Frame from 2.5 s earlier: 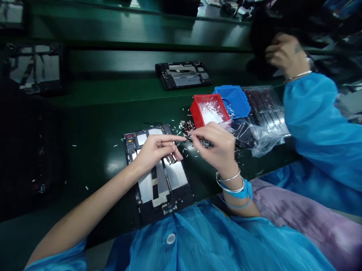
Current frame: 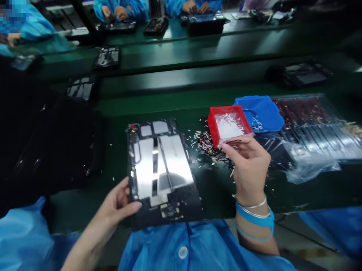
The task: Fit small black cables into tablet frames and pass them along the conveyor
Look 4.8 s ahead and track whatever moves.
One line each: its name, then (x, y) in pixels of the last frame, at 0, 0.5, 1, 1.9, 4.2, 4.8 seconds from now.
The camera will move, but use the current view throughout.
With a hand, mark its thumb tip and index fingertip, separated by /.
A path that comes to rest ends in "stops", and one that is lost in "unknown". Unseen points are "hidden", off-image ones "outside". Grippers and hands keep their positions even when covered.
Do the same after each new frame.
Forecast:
open black tablet frame: (161, 170) (169, 179) (169, 179) (169, 179) hidden (128, 93)
small black cable: (176, 165) (143, 177) (145, 177) (149, 170) hidden hidden
small black cable: hidden hidden hidden hidden (189, 138) (179, 146)
left hand: (144, 204)/(146, 176) (128, 198)/(130, 189) (129, 198)/(140, 187) (143, 201)/(150, 182) unknown
right hand: (220, 145)/(226, 142) (144, 172)/(146, 168) (145, 166)/(147, 168) (151, 164)/(150, 165) (194, 143)/(184, 145) (186, 152)/(175, 150)

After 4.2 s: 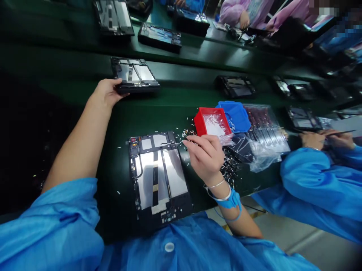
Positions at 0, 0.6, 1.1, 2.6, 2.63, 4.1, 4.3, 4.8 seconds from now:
small black cable: (186, 138) (180, 147) (174, 160) (179, 157) (179, 157) (140, 174) stops
right hand: (190, 143)/(180, 145) (185, 152)/(176, 152) (177, 160)/(173, 163) (196, 152)/(192, 154) (193, 154)/(189, 156) (141, 165)/(144, 165) stops

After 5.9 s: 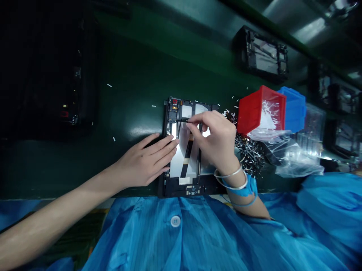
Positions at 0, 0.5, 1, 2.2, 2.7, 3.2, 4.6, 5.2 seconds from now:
open black tablet frame: (189, 148) (189, 148) (189, 148) (189, 148) (189, 148) (187, 149) (181, 140) (183, 146)
small black cable: (179, 128) (176, 134) (177, 130) hidden hidden hidden (171, 121) (167, 127)
left hand: (171, 165)/(178, 149) (170, 166)/(178, 150) (170, 166)/(179, 149) (169, 166)/(178, 150) (176, 158)/(181, 141) (166, 181)/(167, 155) (160, 173)/(147, 142) (165, 156)/(170, 137)
right hand: (188, 124)/(186, 127) (185, 126)/(182, 130) (177, 124)/(179, 126) (181, 127)/(178, 132) (207, 117)/(202, 118) (208, 158)/(213, 145) (198, 116)/(193, 109) (172, 120)/(170, 124)

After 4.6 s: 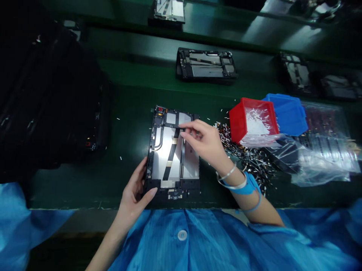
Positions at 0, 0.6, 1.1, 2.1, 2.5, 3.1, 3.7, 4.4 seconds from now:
open black tablet frame: (174, 154) (177, 159) (177, 159) (177, 159) (177, 159) (181, 162) (194, 83) (198, 64)
small black cable: (161, 139) (159, 144) (160, 145) (161, 147) (161, 149) (161, 149) hidden hidden
left hand: (155, 184)/(145, 158) (160, 169)/(163, 152) (160, 169)/(163, 152) (157, 148)/(160, 151) (155, 161)/(161, 148) (152, 165)/(152, 148) (203, 85)/(191, 64) unknown
right hand: (182, 133)/(178, 128) (163, 138)/(162, 141) (168, 153)/(165, 158) (161, 145)/(161, 147) (214, 117)/(213, 117) (200, 160)/(203, 151) (223, 156)/(219, 143) (220, 160)/(209, 159)

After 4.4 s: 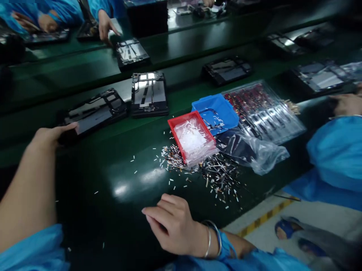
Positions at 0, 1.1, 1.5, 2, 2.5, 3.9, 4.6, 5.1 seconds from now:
open black tablet frame: hidden (137, 241) (140, 237) (143, 239) (144, 233) stops
small black cable: hidden hidden hidden (223, 159) (202, 173) (142, 198) (139, 188) (111, 250)
right hand: (150, 214)/(143, 216) (229, 185)/(223, 181) (227, 173)/(224, 174) (229, 164)/(226, 159) (208, 180)/(202, 169) (145, 201)/(142, 202) (143, 192)/(138, 186) (107, 243)/(105, 237)

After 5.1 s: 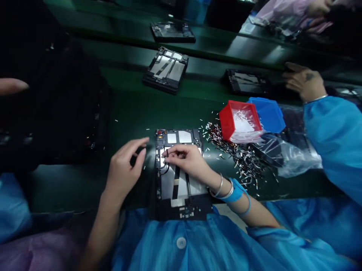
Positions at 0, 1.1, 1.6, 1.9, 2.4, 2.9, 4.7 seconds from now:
open black tablet frame: (247, 81) (247, 81) (247, 81) (247, 81) (247, 81) (247, 81) (211, 72)
small black cable: (165, 166) (163, 164) (164, 163) (165, 160) (164, 157) (164, 155) hidden
left hand: (144, 150)/(149, 141) (153, 187)/(157, 173) (155, 187)/(159, 173) (164, 185)/(166, 168) (165, 185)/(168, 168) (165, 183)/(169, 169) (191, 70)/(179, 68)
right hand: (164, 159)/(162, 156) (167, 154)/(166, 155) (166, 154)/(167, 155) (167, 154)/(168, 155) (166, 153)/(167, 153) (165, 150)/(167, 152) (189, 168)/(186, 162)

